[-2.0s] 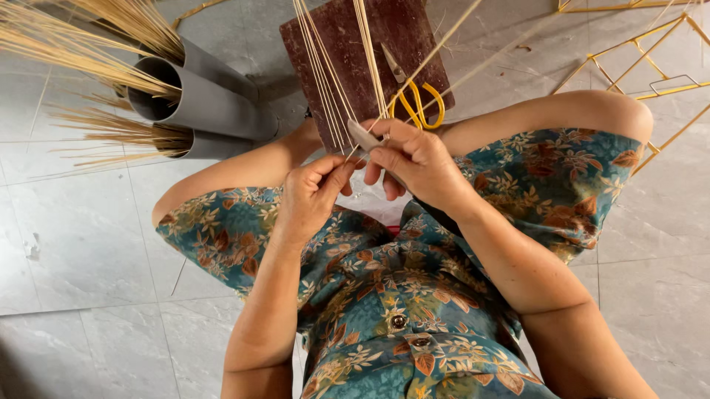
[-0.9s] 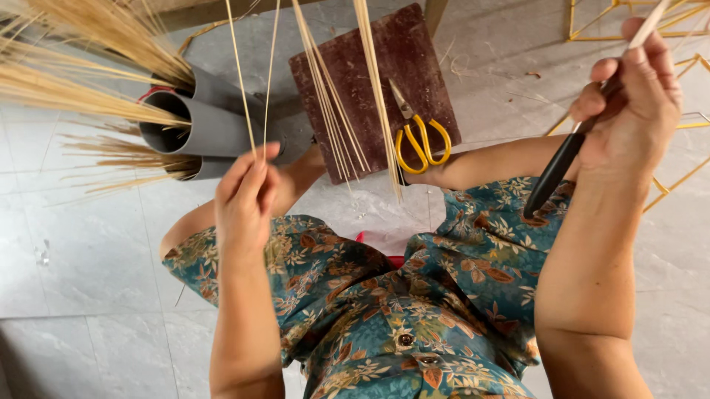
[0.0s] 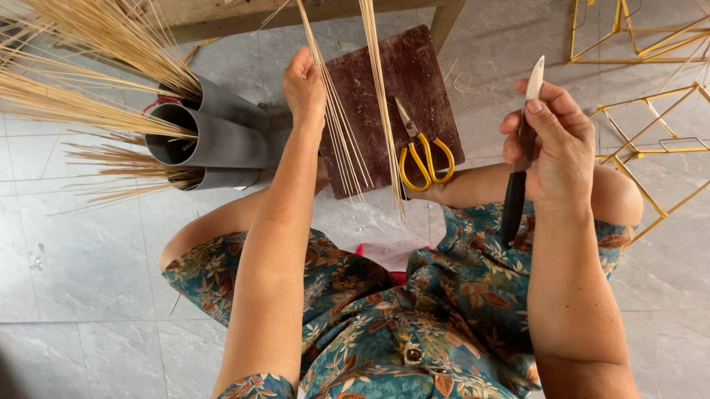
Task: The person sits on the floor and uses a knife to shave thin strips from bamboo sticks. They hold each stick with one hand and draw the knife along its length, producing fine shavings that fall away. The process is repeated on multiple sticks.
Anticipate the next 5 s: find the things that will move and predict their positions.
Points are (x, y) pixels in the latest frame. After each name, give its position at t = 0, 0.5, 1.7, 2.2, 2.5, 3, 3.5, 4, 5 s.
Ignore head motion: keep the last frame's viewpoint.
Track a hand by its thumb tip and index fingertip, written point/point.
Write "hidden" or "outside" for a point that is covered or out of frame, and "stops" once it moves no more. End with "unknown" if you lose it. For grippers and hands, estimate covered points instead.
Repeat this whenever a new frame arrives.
black-handled knife: (524, 153) (500, 154) (478, 175) (455, 182) (432, 191) (469, 173) (569, 149) (455, 175) (422, 172)
thin bamboo strip: hidden hidden (346, 49) (470, 96) (465, 98) (491, 104) (340, 62) (475, 114) (489, 104)
left hand: (315, 53)/(304, 32) (381, 91)/(370, 83) (350, 117)/(353, 120) (362, 201)/(362, 197) (352, 202)/(359, 190) (340, 185)/(353, 181) (242, 153)/(256, 142) (394, 150)/(403, 141) (369, 153)/(379, 149)
right hand: (532, 100)/(523, 88) (504, 105)/(491, 95) (463, 132)/(460, 99) (437, 143)/(427, 137) (413, 160)/(403, 152) (462, 132)/(453, 124) (600, 99)/(600, 69) (449, 139)/(439, 121) (411, 148)/(399, 124)

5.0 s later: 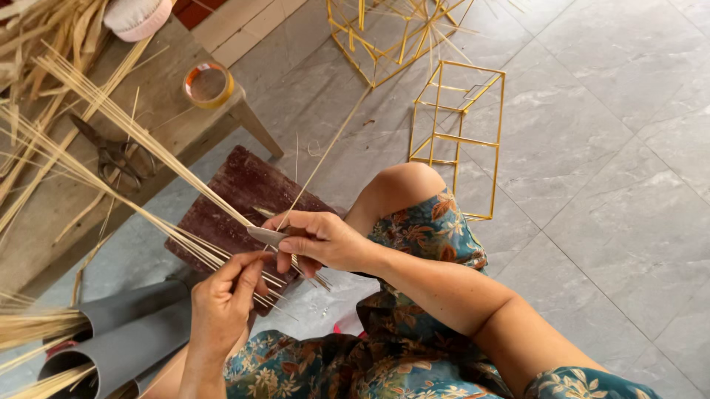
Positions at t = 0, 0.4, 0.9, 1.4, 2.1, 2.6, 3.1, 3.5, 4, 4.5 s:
black-handled knife: (305, 249) (351, 207) (333, 237) (351, 229) (383, 177) (392, 169) (357, 199) (378, 176) (380, 180) (363, 206)
thin bamboo strip: (316, 168) (304, 191) (303, 204) (304, 214) (290, 230) (300, 206) (309, 192) (287, 205) (205, 195) (221, 201)
left hand: (258, 264)/(267, 254) (244, 276)/(253, 266) (282, 241)/(288, 234) (286, 241)/(293, 235) (267, 259)/(274, 253) (222, 288)/(230, 274) (254, 270)/(264, 262) (191, 307)/(199, 296) (156, 303)/(166, 292) (192, 280)/(202, 269)
right hand: (281, 241)/(261, 229) (332, 176)/(321, 165) (323, 228)/(301, 203) (331, 202)/(318, 186) (369, 146)/(358, 133) (382, 133)/(370, 121) (339, 171)/(326, 162) (367, 140)/(354, 130) (369, 140)/(357, 131) (345, 174)/(335, 162)

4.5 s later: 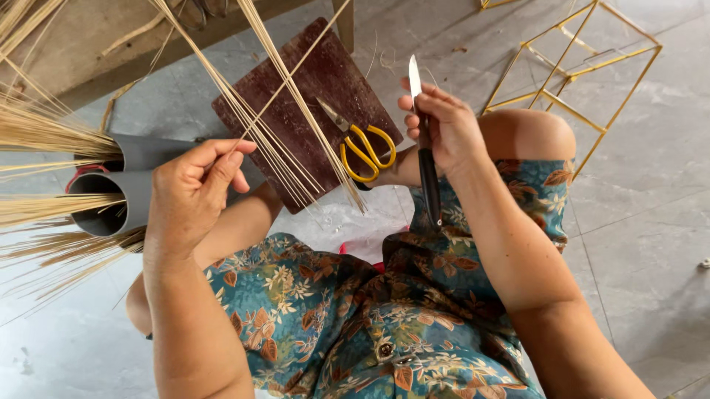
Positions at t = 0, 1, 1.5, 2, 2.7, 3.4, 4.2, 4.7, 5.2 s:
black-handled knife: (424, 142) (413, 153) (425, 144) (384, 168) (396, 167) (368, 168) (452, 117) (426, 137) (466, 116)
thin bamboo strip: (291, 75) (286, 84) (250, 81) (333, 85) (142, 84) (301, 161) (380, 105) (370, 119) (384, 115)
left hand: (239, 152)/(251, 144) (255, 138)/(266, 133) (234, 139)/(246, 130) (314, 143)/(318, 135) (189, 103)/(183, 107) (314, 136)/(322, 132) (309, 151)/(309, 155) (315, 156)/(314, 155) (311, 158)/(311, 158)
right hand: (422, 98)/(413, 80) (407, 109)/(401, 100) (427, 101)/(419, 84) (374, 139)/(366, 108) (381, 142)/(372, 108) (358, 152)/(345, 112) (453, 81)/(445, 56) (420, 110)/(411, 80) (464, 80)/(461, 54)

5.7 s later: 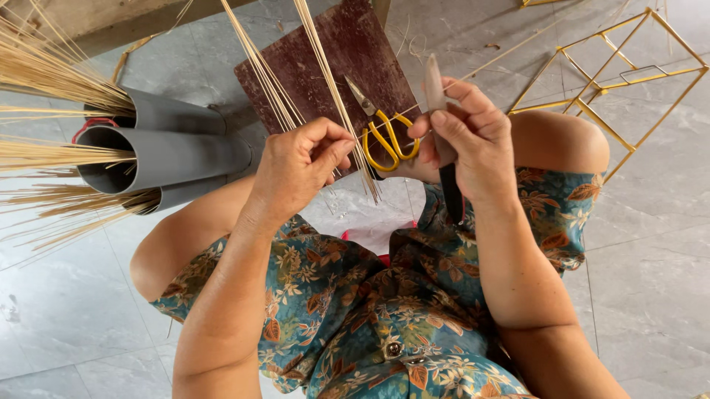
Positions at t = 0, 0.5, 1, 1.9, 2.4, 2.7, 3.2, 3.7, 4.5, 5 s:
black-handled knife: (445, 141) (497, 117) (437, 146) (401, 169) (451, 140) (421, 157) (411, 159) (395, 169) (438, 142) (411, 157)
thin bamboo strip: (410, 110) (424, 102) (407, 111) (399, 102) (411, 104) (419, 97) (418, 100) (415, 110) (404, 98) (418, 98)
left hand: (351, 145)/(353, 143) (344, 143)/(344, 143) (349, 143)/(350, 140) (358, 140)/(358, 137) (356, 138)/(355, 135) (353, 138)/(351, 134) (348, 141)/(346, 133) (349, 143)/(347, 137) (307, 134)/(303, 127) (358, 136)/(367, 127)
right hand: (434, 112)/(429, 83) (507, 76)/(504, 52) (425, 117)/(415, 92) (385, 148)/(373, 121) (444, 105)/(442, 70) (411, 128)/(405, 98) (403, 136)/(397, 106) (387, 147)/(379, 113) (436, 110)/(433, 79) (400, 131)/(394, 102)

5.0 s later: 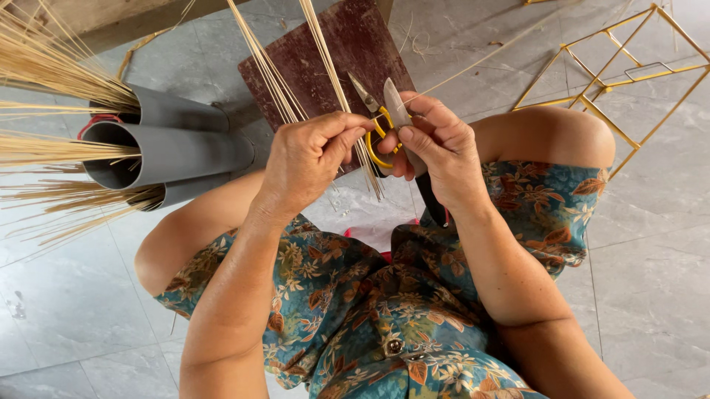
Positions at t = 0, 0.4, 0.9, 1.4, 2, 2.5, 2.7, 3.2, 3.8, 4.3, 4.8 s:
black-handled knife: (414, 153) (442, 138) (436, 142) (419, 151) (423, 155) (444, 138) (475, 124) (470, 130) (462, 134) (499, 126) (498, 129)
thin bamboo strip: (422, 94) (418, 95) (411, 97) (423, 93) (363, 91) (408, 97) (408, 90) (419, 96) (257, 74) hidden hidden
left hand: (361, 132)/(370, 123) (348, 130)/(354, 122) (351, 129)/(357, 119) (361, 133)/(366, 123) (339, 121)/(345, 113) (335, 129)/(341, 124) (318, 129)/(322, 123) (336, 134)/(344, 132) (264, 69)/(267, 67) (334, 86)/(337, 76) (360, 71)/(349, 67)
right hand: (403, 127)/(397, 98) (436, 107)/(431, 76) (428, 113)/(425, 81) (413, 126)/(407, 96) (412, 127)/(411, 89) (439, 109)/(435, 82) (484, 84)/(481, 54) (469, 97)/(473, 58) (463, 99)/(455, 76) (509, 92)/(504, 66) (509, 93)/(501, 70)

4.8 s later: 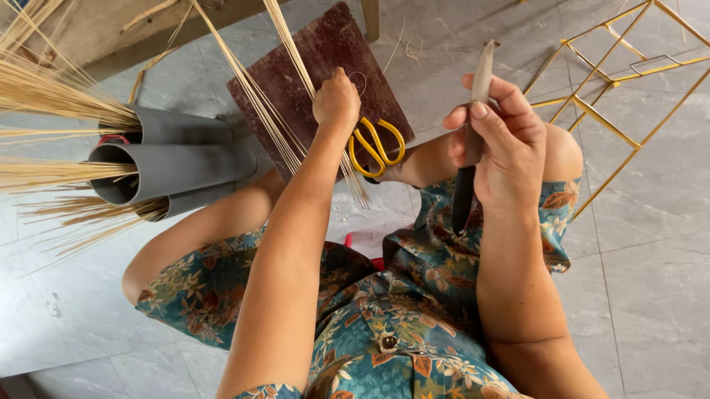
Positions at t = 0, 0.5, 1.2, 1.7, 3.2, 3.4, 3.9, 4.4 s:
black-handled knife: (473, 139) (476, 136) (472, 136) (459, 143) (443, 143) (426, 158) (414, 155) (418, 150)
thin bamboo strip: hidden hidden hidden hidden (269, 55) (308, 40) (403, 105) (432, 84)
left hand: (353, 79)/(342, 76) (260, 83)/(258, 88) (362, 77)/(355, 72) (197, 129)/(165, 113) (279, 65)/(284, 67) (304, 110)/(309, 114) (284, 203)/(289, 198) (319, 166)/(328, 161)
right hand: (480, 103)/(472, 80) (482, 99)/(475, 75) (477, 100)/(470, 79) (464, 105)/(455, 85) (438, 106)/(428, 91) (410, 126)/(401, 96) (404, 124)/(395, 101) (412, 117)/(405, 92)

